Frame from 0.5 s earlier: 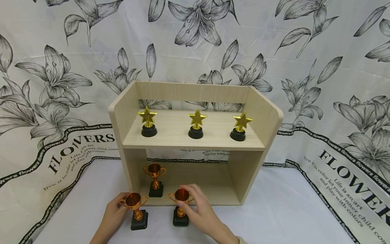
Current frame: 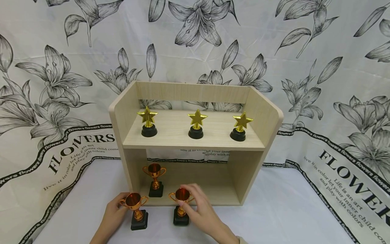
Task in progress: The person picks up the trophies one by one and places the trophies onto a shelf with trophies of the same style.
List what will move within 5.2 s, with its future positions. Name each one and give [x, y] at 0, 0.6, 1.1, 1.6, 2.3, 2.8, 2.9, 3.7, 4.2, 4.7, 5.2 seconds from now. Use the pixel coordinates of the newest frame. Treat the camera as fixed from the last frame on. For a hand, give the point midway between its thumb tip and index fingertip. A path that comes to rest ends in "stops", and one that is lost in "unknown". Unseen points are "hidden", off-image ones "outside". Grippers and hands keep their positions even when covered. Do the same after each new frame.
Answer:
bronze cup trophy with black base: [182, 207] [181, 206] [182, 204] [183, 203] [184, 201] [184, 199] [184, 199] [184, 196] [185, 195] [186, 194] [187, 191]
right hand: [185, 193] [185, 193] [186, 191] [186, 190] [187, 187] [187, 186] [187, 185] [188, 182] [189, 180] [190, 179] [192, 176]

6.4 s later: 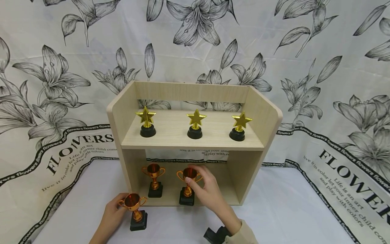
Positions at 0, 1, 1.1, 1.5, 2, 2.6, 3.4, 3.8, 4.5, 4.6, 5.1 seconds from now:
right hand: [193, 172] [193, 170] [193, 170] [192, 170] [192, 168] [192, 168] [193, 168] [194, 166] [198, 164] stops

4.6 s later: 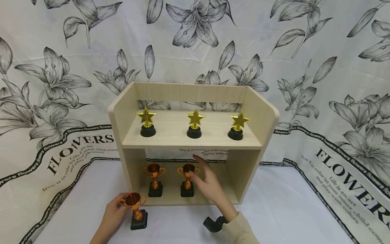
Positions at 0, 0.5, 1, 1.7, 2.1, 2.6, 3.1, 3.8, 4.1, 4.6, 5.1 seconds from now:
right hand: [198, 163] [198, 164] [198, 164] [194, 165] [191, 165] [185, 165] [179, 165] [170, 167] [166, 167] [157, 173] [151, 179]

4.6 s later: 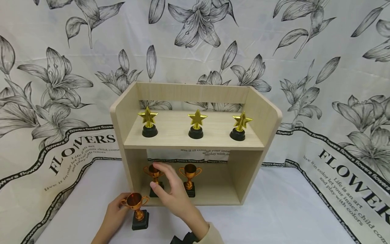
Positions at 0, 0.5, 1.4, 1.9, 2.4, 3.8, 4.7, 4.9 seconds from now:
right hand: [159, 174] [153, 179] [143, 190] [142, 194] [140, 197] [138, 199] [143, 195] [145, 194]

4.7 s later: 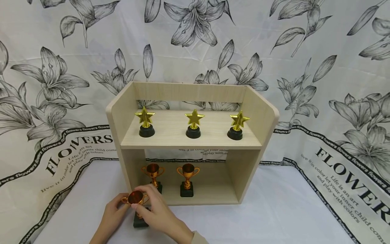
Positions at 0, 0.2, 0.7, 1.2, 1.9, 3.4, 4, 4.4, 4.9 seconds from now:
bronze cup trophy with black base: [138, 209] [140, 208] [143, 207] [145, 207] [149, 208] [164, 209] [173, 208] [178, 207] [183, 206]
right hand: [141, 195] [142, 194] [145, 193] [147, 194] [152, 195] [167, 195] [176, 195] [181, 193] [187, 193]

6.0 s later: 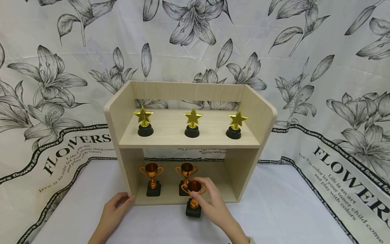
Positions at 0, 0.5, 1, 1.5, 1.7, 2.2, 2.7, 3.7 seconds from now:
bronze cup trophy with black base: [194, 199] [197, 197] [201, 194] [207, 190] [210, 189] [213, 187] [216, 186] [218, 182]
right hand: [198, 185] [202, 182] [206, 180] [213, 176] [215, 175] [219, 173] [223, 172] [225, 167]

